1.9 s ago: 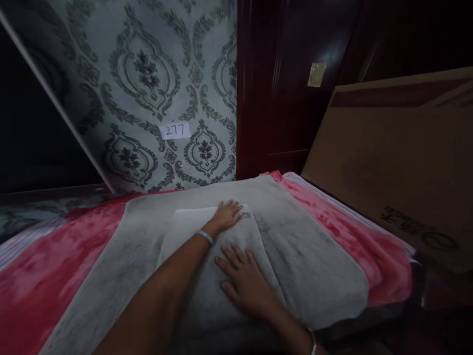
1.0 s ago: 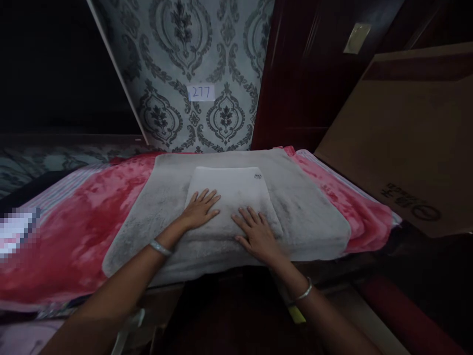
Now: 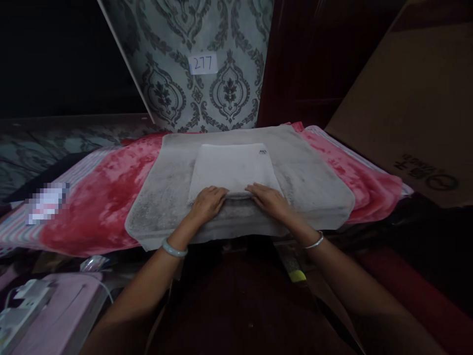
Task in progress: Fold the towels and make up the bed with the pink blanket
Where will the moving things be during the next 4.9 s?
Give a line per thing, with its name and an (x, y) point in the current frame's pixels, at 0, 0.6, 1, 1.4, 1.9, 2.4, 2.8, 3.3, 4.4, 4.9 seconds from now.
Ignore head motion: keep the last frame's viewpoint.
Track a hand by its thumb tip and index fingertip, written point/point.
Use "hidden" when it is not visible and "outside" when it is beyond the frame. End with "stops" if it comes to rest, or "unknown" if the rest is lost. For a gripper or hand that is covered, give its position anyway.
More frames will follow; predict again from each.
left hand: (224, 199)/(230, 194) (228, 207)/(231, 204) (229, 200)/(231, 199) (225, 199)/(229, 200) (226, 200)/(227, 204) (224, 202)/(224, 206) (223, 202)/(228, 189) (230, 208)/(235, 193) (237, 192)/(245, 188) (245, 202)/(253, 193)
right hand: (254, 197)/(244, 189) (252, 197)/(239, 186) (248, 188)/(241, 180) (252, 197)/(238, 189) (262, 196)/(243, 186) (263, 203)/(252, 189) (274, 188)/(277, 176) (270, 189)/(269, 179) (263, 183)/(251, 185) (262, 196)/(256, 195)

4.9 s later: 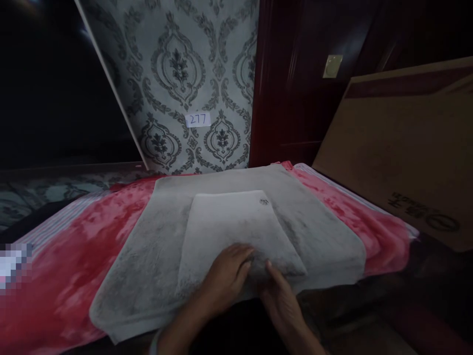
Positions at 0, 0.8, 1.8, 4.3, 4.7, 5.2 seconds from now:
left hand: (249, 266)/(256, 250) (240, 198)/(237, 195) (244, 188)/(235, 189) unknown
right hand: (268, 259)/(260, 254) (262, 269)/(259, 259) (263, 257)/(263, 252) unknown

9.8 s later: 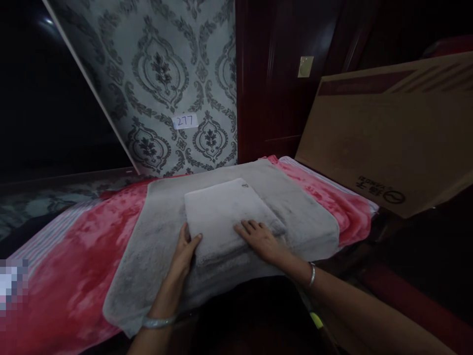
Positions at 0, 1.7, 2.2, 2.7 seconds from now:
small folded grey towel with logo: (229, 218) (225, 236) (236, 208) (410, 223)
left hand: (200, 233)/(185, 223) (186, 228)/(185, 221) unknown
right hand: (251, 236)/(233, 228) (252, 212)/(245, 206) (264, 207)/(254, 198) outside

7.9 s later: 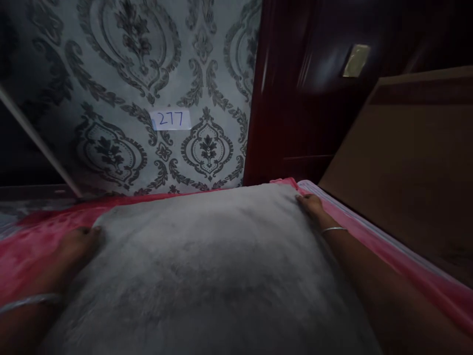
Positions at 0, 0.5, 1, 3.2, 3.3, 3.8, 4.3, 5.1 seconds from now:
left hand: (101, 226)/(98, 238) (108, 214)/(102, 219) (132, 215)/(116, 209) outside/(39, 339) (101, 345)/(106, 300) (70, 306)/(63, 289) (196, 247)/(198, 229) (152, 209)/(142, 206)
right hand: (297, 196)/(299, 201) (294, 189)/(295, 191) (278, 195)/(283, 187) (339, 292)/(335, 267) (308, 295)/(301, 267) (343, 268)/(341, 253) (246, 237)/(242, 223) (266, 200)/(267, 193)

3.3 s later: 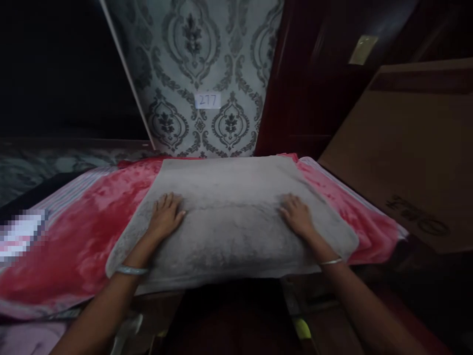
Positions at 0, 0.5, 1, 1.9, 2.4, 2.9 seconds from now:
left hand: (179, 213)/(176, 199) (160, 199)/(152, 194) (220, 186)/(220, 178) (189, 164)/(182, 162) (194, 170)/(193, 166) unknown
right hand: (285, 210)/(284, 199) (312, 204)/(315, 199) (252, 184)/(250, 178) (270, 166)/(271, 162) (262, 170)/(262, 165) (278, 188)/(278, 180)

